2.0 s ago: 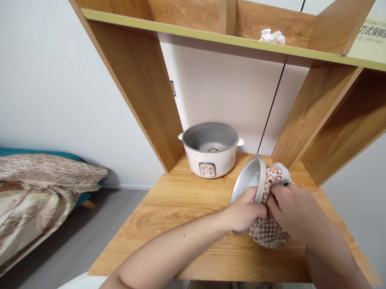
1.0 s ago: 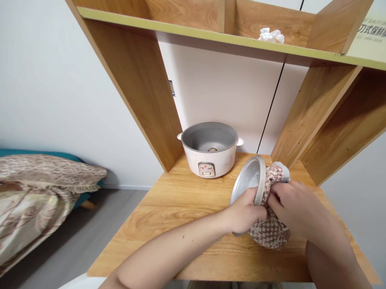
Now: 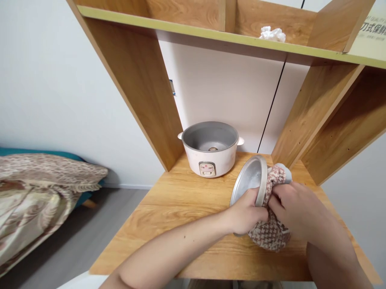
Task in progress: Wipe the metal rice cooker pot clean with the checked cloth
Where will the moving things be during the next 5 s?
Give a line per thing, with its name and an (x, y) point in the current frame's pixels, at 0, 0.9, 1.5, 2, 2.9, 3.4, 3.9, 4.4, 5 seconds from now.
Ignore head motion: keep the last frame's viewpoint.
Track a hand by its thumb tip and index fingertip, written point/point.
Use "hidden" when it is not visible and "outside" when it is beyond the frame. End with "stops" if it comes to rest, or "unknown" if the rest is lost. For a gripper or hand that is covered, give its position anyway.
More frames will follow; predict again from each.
brown and white checked cloth: (271, 214) (268, 216) (280, 205) (273, 213) (274, 212) (276, 210) (276, 211) (277, 213) (269, 216)
right hand: (276, 194)/(280, 208) (274, 198)/(279, 213) (277, 176)/(283, 190) (277, 195)/(279, 208) (277, 194)/(281, 208) (277, 185)/(285, 200) (277, 187)/(286, 201) (277, 188)/(287, 201) (273, 203)/(282, 219)

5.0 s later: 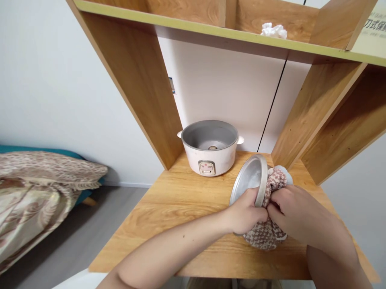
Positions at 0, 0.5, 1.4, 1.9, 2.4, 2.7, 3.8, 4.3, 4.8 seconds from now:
brown and white checked cloth: (268, 215) (280, 205) (275, 209) (274, 211) (275, 201) (278, 201) (274, 203) (274, 211) (270, 212)
left hand: (266, 218)/(276, 207) (267, 220)/(273, 209) (266, 216)/(281, 201) (266, 215)/(287, 199) (267, 211)/(281, 195) (265, 215)/(276, 205) (278, 205)/(282, 181) (278, 196)/(285, 190) (270, 188)/(278, 182)
right hand: (273, 202)/(282, 218) (277, 175)/(282, 188) (275, 185)/(284, 197) (273, 194)/(289, 210) (277, 201)/(280, 194) (272, 195)/(273, 180) (275, 194)/(268, 182) (271, 196)/(261, 167) (265, 198)/(261, 167)

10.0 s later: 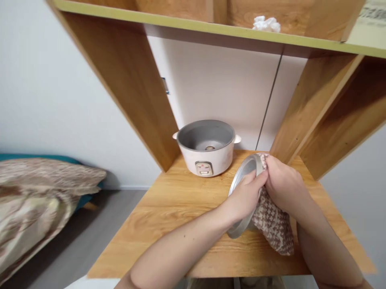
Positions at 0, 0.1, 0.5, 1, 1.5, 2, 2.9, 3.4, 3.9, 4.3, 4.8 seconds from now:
left hand: (268, 170)/(276, 168) (269, 168)/(276, 166) (272, 167)/(278, 167) (274, 170)/(281, 171) (272, 170)/(279, 171) (276, 173)/(284, 170) (275, 174)/(283, 174) (273, 172)/(280, 170) (272, 172)/(280, 170) (274, 174)/(282, 170) (274, 176)/(283, 171)

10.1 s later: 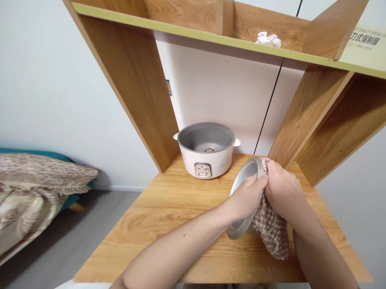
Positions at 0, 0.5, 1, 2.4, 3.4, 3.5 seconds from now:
brown and white checked cloth: (270, 217) (277, 218) (274, 218) (275, 217) (281, 221) (281, 221)
left hand: (269, 174)/(279, 176) (274, 178)/(283, 180) (273, 178)/(284, 178) (273, 177)/(283, 178) (275, 183)/(286, 186) (275, 183)/(286, 187)

